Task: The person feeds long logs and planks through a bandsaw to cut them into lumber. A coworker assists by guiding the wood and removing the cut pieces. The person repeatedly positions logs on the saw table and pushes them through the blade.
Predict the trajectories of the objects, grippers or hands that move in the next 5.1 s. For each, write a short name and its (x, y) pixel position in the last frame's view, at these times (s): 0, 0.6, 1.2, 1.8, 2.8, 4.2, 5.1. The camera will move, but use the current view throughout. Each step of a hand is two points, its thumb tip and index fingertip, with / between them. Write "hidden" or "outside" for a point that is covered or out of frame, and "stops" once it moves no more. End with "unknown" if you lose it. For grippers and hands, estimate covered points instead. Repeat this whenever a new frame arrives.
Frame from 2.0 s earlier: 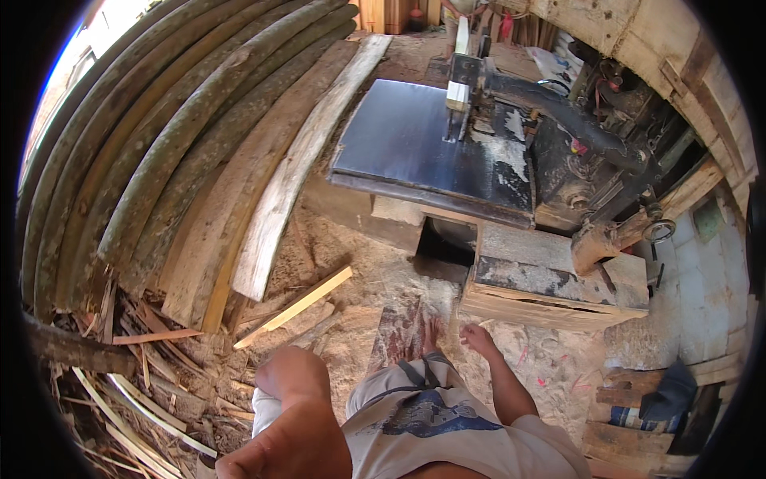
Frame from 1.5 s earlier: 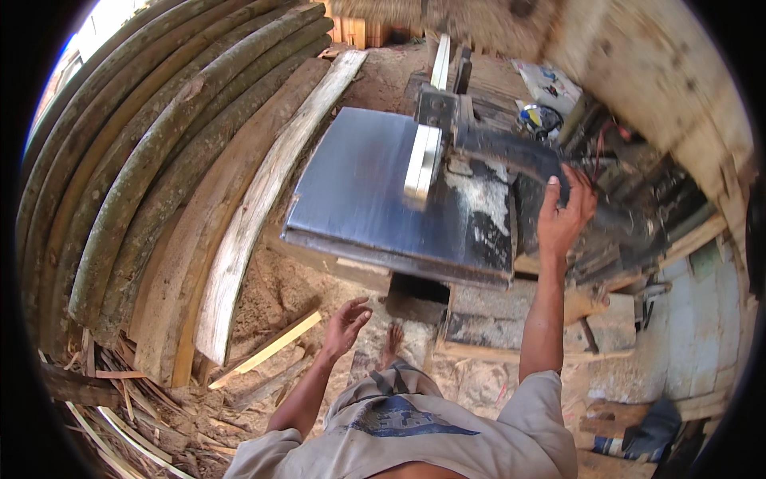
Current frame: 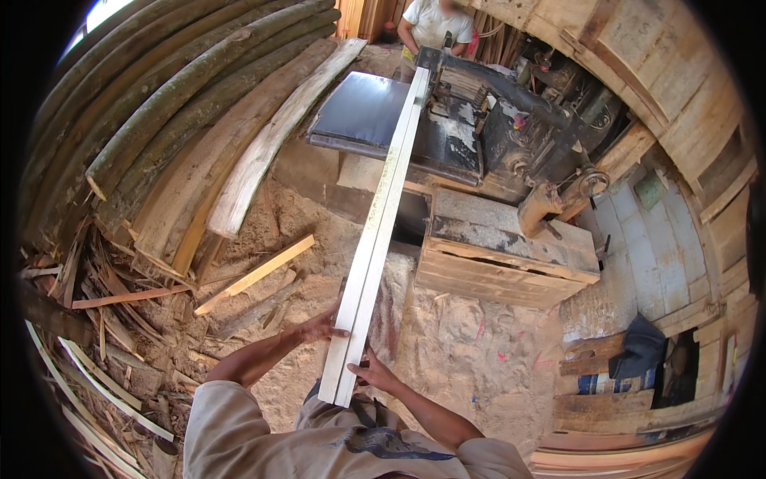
narrow pale wood strip with bark edge: (372, 228) (335, 365) outside (335, 336) hidden (419, 91) (403, 143)
pale squared lumber strip: (384, 234) (351, 372) outside (405, 392) outside hidden hidden
left hand: (351, 337)/(347, 294) (322, 446)/(317, 403) outside (328, 399)/(320, 365) (431, 467)/(432, 463) (304, 304)/(299, 305) (385, 223)/(379, 200)
right hand: (349, 366)/(362, 343) (323, 463)/(339, 435) outside outside outside (411, 292)/(411, 293) (377, 241)/(388, 231)

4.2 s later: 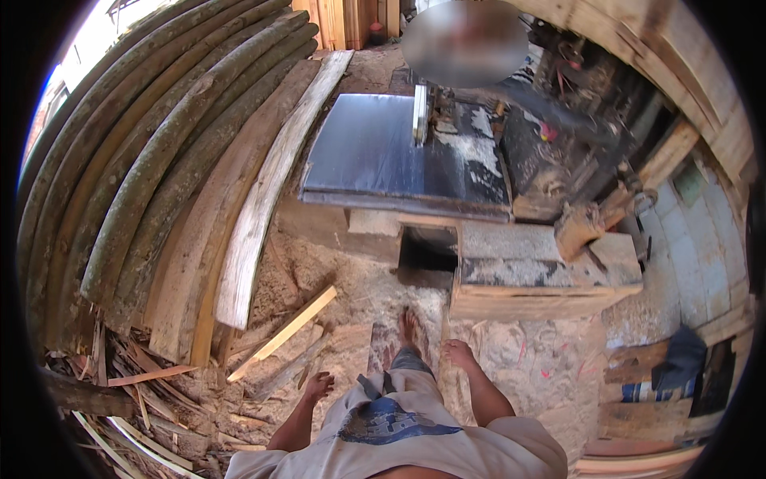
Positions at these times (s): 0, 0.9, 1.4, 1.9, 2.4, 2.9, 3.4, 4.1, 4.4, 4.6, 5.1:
narrow pale wood strip with bark edge: (420, 110) (412, 188) (401, 278) (381, 404) outside outside outside (474, 377) stops
left hand: (333, 374)/(329, 372) (405, 297)/(394, 263) (390, 411)/(383, 369) outside/(366, 460) outside outside outside (324, 477)/(312, 460) (333, 435)/(328, 424) (319, 414)/(319, 410) (341, 386)/(337, 383)
right hand: (444, 344)/(444, 343) (399, 316)/(411, 296) (383, 422)/(393, 399) outside/(379, 474) outside unknown

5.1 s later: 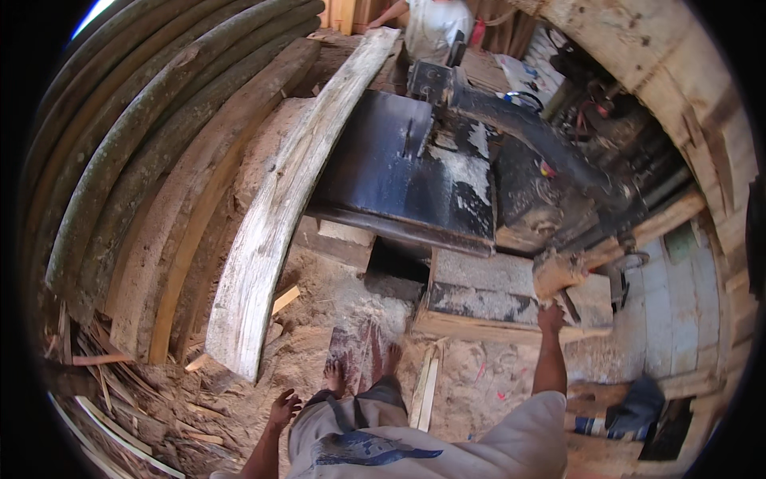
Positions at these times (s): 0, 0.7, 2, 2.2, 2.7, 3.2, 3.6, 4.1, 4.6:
wooden stick with dark swab tip: (569, 305) (558, 320) (390, 164) (390, 133) (444, 273) (557, 321) (569, 306) stops
left hand: (295, 396)/(292, 391) (343, 371)/(336, 370) (289, 388)/(289, 388) (284, 384)/(283, 383) (307, 390)/(304, 387) (327, 381)/(323, 375) (308, 388)/(304, 383) (293, 351)/(289, 349) (330, 231)/(330, 234)
right hand: (539, 310)/(552, 301) (548, 351)/(563, 337) (385, 208)/(404, 194) (379, 187)/(399, 171) (434, 321)/(451, 306) (539, 349)/(551, 338) (539, 291)/(554, 286) (397, 373)/(401, 376) (416, 305)/(417, 304)

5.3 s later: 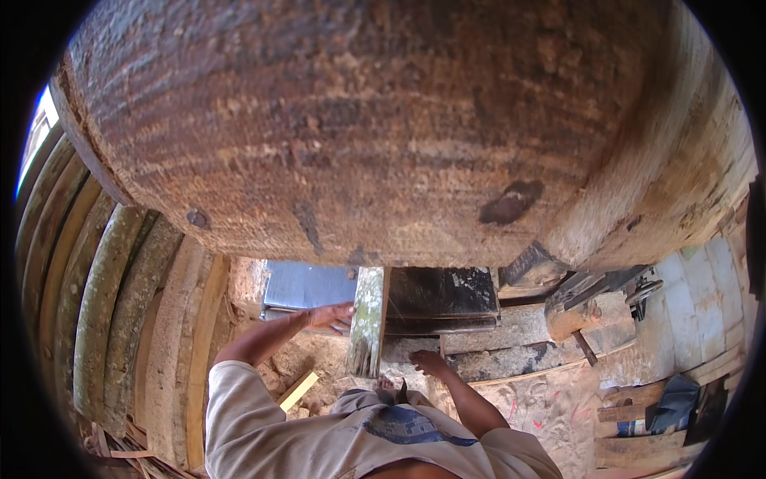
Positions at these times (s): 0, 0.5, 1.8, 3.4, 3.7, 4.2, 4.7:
wide half-log slab with bark: (369, 311) (374, 283) (367, 422) outside hidden hidden hidden
left hand: (353, 308)/(356, 305) (348, 376)/(359, 366) outside outside unknown
right hand: (409, 356)/(410, 356) (386, 362)/(373, 366) outside outside outside unknown

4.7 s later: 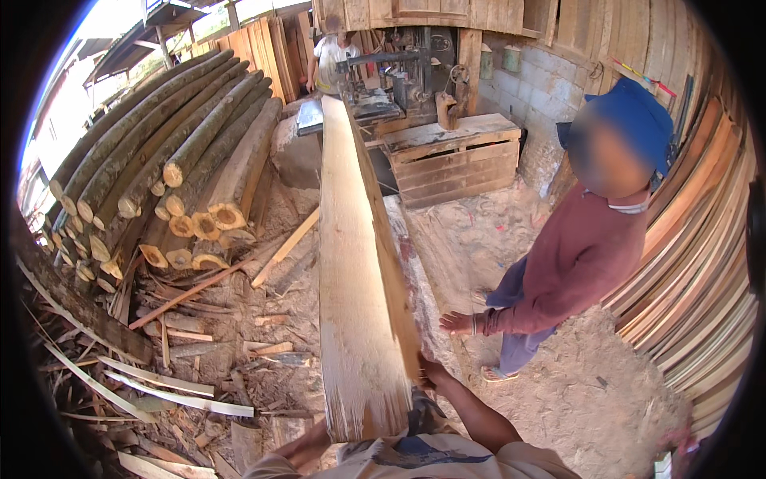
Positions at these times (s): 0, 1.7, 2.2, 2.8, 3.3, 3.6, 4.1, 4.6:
wide half-log slab with bark: (353, 263) (326, 145) (326, 105) (338, 65) stops
wide pale offcut board: (393, 275) (491, 220) hidden hidden hidden hidden hidden hidden
right hand: (419, 352)/(413, 367) (354, 238)/(349, 258) (344, 189)/(334, 199) (380, 175)/(380, 186) (421, 260)/(424, 267) (420, 250)/(422, 257) (424, 240)/(425, 244) (396, 191)/(396, 197)

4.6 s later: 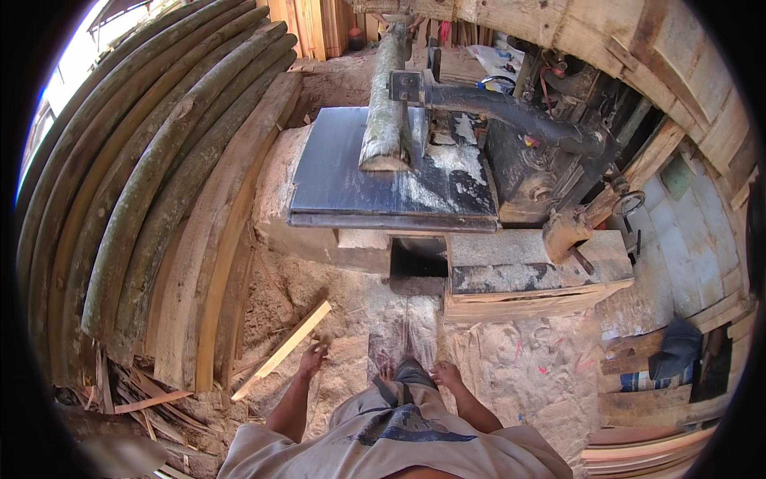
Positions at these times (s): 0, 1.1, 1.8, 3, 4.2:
wide half-log slab with bark: (385, 108) (378, 143) (364, 361) outside hidden
thin bark edging strip: hidden (405, 196) (411, 298) outside outside
left hand: (327, 345)/(324, 343) (347, 287)/(343, 255) (343, 408)/(338, 368) outside outside
right hand: (435, 364)/(432, 367) (408, 294)/(416, 279) (414, 417)/(425, 384) outside outside

